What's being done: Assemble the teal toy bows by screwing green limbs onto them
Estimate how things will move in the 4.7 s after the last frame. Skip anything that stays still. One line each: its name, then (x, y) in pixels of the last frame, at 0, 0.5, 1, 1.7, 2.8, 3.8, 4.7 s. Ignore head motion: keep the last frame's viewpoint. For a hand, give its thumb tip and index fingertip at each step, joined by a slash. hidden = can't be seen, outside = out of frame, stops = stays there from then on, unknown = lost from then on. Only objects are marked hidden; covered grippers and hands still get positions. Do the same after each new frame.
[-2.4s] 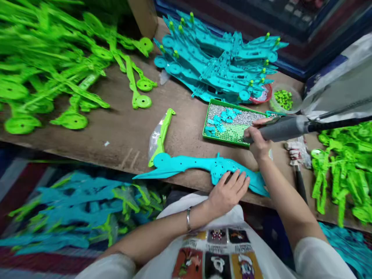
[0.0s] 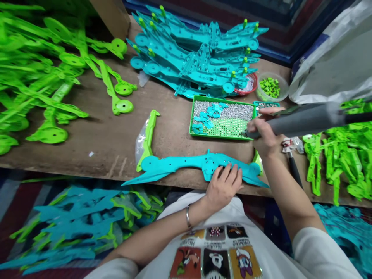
teal toy bow with green limbs: (209, 165) (208, 166) (210, 165) (216, 161) stops
gray electric screwdriver: (299, 122) (297, 141) (295, 157) (270, 118) hidden (259, 115) (244, 144)
left hand: (241, 185)/(241, 171) (238, 178)/(242, 172) (239, 180)/(242, 172) (221, 176)/(210, 149) stops

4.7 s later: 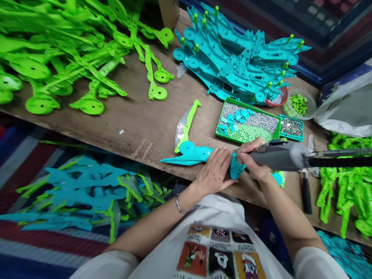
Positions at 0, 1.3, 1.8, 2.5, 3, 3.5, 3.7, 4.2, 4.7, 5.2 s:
teal toy bow with green limbs: (236, 165) (237, 164) (237, 164) (243, 163) (248, 162) (249, 161) (249, 162) (245, 166) (248, 164) (248, 162)
gray electric screwdriver: (278, 156) (324, 168) (295, 187) (289, 128) (283, 127) (280, 126) (302, 128) (279, 146) (305, 139) (283, 124)
left hand: (237, 181)/(234, 153) (237, 180)/(235, 153) (236, 178)/(235, 153) (227, 168)/(222, 146) (223, 159)/(222, 147) (225, 159)/(224, 146) (225, 159)/(224, 146) (224, 159)/(224, 146) (225, 159)/(223, 146) (213, 162)/(202, 143)
right hand: (239, 155)/(244, 151) (274, 157)/(280, 149) (248, 176)/(255, 172) (258, 125)/(260, 123) (252, 126)/(256, 123) (250, 125)/(254, 122) (262, 125)/(267, 119) (240, 146)/(243, 139) (256, 136)/(259, 129) (251, 120)/(254, 117)

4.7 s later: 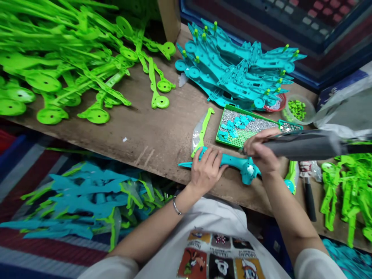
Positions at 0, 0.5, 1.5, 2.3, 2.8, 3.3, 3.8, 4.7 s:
teal toy bow with green limbs: (249, 169) (248, 168) (243, 167) (249, 167) (248, 167) (241, 164) (240, 164) (247, 170)
gray electric screwdriver: (302, 146) (282, 130) (267, 151) (289, 128) (283, 124) (256, 137) (222, 135) (293, 141)
left hand: (225, 165)/(224, 152) (213, 168)/(203, 149) (212, 169)/(200, 148) (212, 168)/(202, 149) (210, 169)/(203, 156) (210, 170)/(211, 159) (209, 170)/(211, 160) (233, 169)/(244, 156)
right hand: (255, 143)/(258, 136) (250, 126)/(253, 123) (228, 152)/(232, 144) (261, 121)/(261, 125) (253, 122)/(257, 120) (215, 138)/(220, 144) (187, 151)/(195, 150) (283, 163)/(291, 143)

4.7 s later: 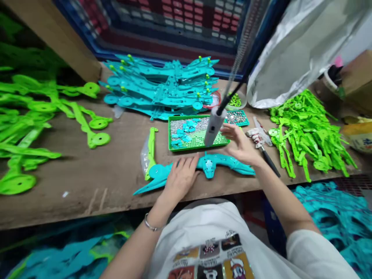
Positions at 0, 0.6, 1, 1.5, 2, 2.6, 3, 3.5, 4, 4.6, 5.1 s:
teal toy bow with green limbs: (208, 164) (207, 195) (209, 208) (208, 211) (220, 208) (222, 219) (220, 218) (197, 195) (188, 179) (182, 178) (184, 180)
hammer with cloth-wrapped head: (263, 150) (274, 159) (277, 206) (281, 196) (241, 184) (179, 214) (178, 193) (264, 152) (261, 152) stops
left hand: (197, 170)/(200, 154) (184, 202)/(202, 187) (185, 218)/(202, 201) (185, 220)/(203, 202) (203, 211)/(214, 197) (211, 218)/(216, 207) (208, 218)/(216, 208) (179, 198)/(194, 186) (195, 191)/(199, 180) (227, 191)/(229, 190) (226, 191)/(227, 187)
right hand: (226, 145)/(225, 127) (272, 159)/(273, 148) (281, 212)/(275, 194) (279, 201)/(275, 184) (240, 187)/(232, 169) (193, 204)/(174, 198) (193, 188)/(181, 178) (265, 156)/(266, 150) (249, 166)/(237, 157) (246, 184)/(235, 177) unknown

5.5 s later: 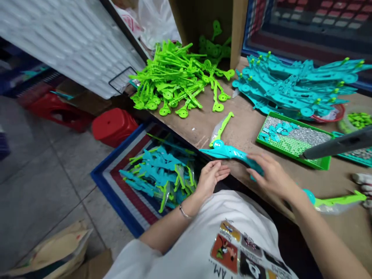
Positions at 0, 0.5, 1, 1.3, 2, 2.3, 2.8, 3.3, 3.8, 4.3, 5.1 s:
teal toy bow with green limbs: (256, 165) (260, 174) (261, 166) (269, 160) (269, 161) stops
small white plastic piece: hidden hidden hidden hidden hidden hidden hidden (342, 111) (303, 176) hidden hidden
left hand: (222, 162)/(222, 164) (219, 153)/(225, 157) (225, 154)/(226, 154) (227, 146)/(230, 149) (250, 160)/(255, 157) (247, 163)/(254, 159) (248, 164)/(255, 160) (262, 171)/(272, 165) (298, 180)/(296, 173) (278, 132)/(281, 131) (288, 180)/(289, 168)
right hand: (254, 171)/(248, 159) (233, 159)/(224, 142) (211, 147)/(207, 139) (238, 157)/(232, 145) (333, 119)/(325, 117) (323, 116)/(317, 113) (318, 112)/(328, 113) (345, 113)/(343, 114) (306, 172)/(310, 177) (305, 177)/(298, 174) (306, 180)/(297, 177)

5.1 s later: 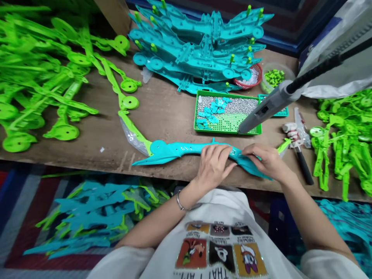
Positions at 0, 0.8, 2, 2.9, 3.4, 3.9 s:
teal toy bow with green limbs: (213, 152) (215, 153) (213, 148) (215, 146) (188, 154) (190, 152)
left hand: (235, 163)/(233, 150) (223, 168)/(222, 140) (259, 170)/(267, 161) (150, 139)/(156, 132) (231, 184)/(233, 181) (235, 183)/(232, 179)
right hand: (248, 156)/(241, 157) (247, 154)/(237, 151) (267, 174)/(267, 170) (270, 171)/(272, 167) (239, 199)/(239, 203) (251, 189)/(252, 174)

